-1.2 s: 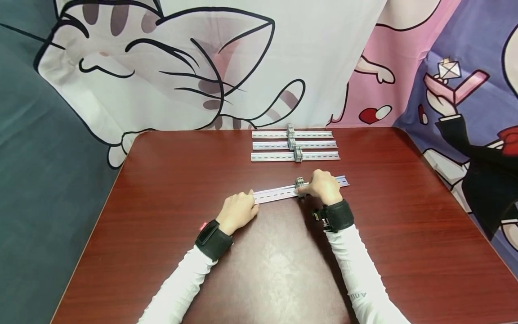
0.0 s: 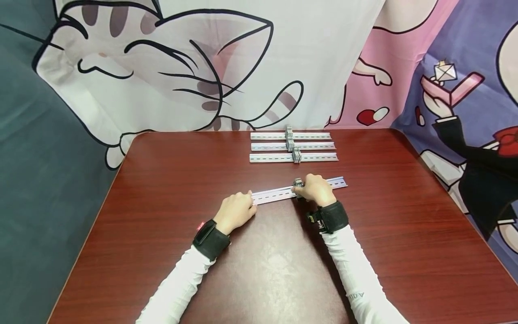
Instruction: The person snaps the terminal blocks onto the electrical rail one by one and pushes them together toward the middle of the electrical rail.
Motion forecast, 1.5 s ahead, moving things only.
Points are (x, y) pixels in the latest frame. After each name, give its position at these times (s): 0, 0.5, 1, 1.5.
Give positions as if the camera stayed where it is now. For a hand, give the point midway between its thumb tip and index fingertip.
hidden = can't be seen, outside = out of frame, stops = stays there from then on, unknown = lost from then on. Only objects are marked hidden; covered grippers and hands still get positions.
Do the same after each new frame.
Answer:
slotted metal rail with terminal blocks: (299, 191) (299, 191) (300, 187) (299, 179)
right hand: (293, 192) (294, 191) (296, 186) (295, 177)

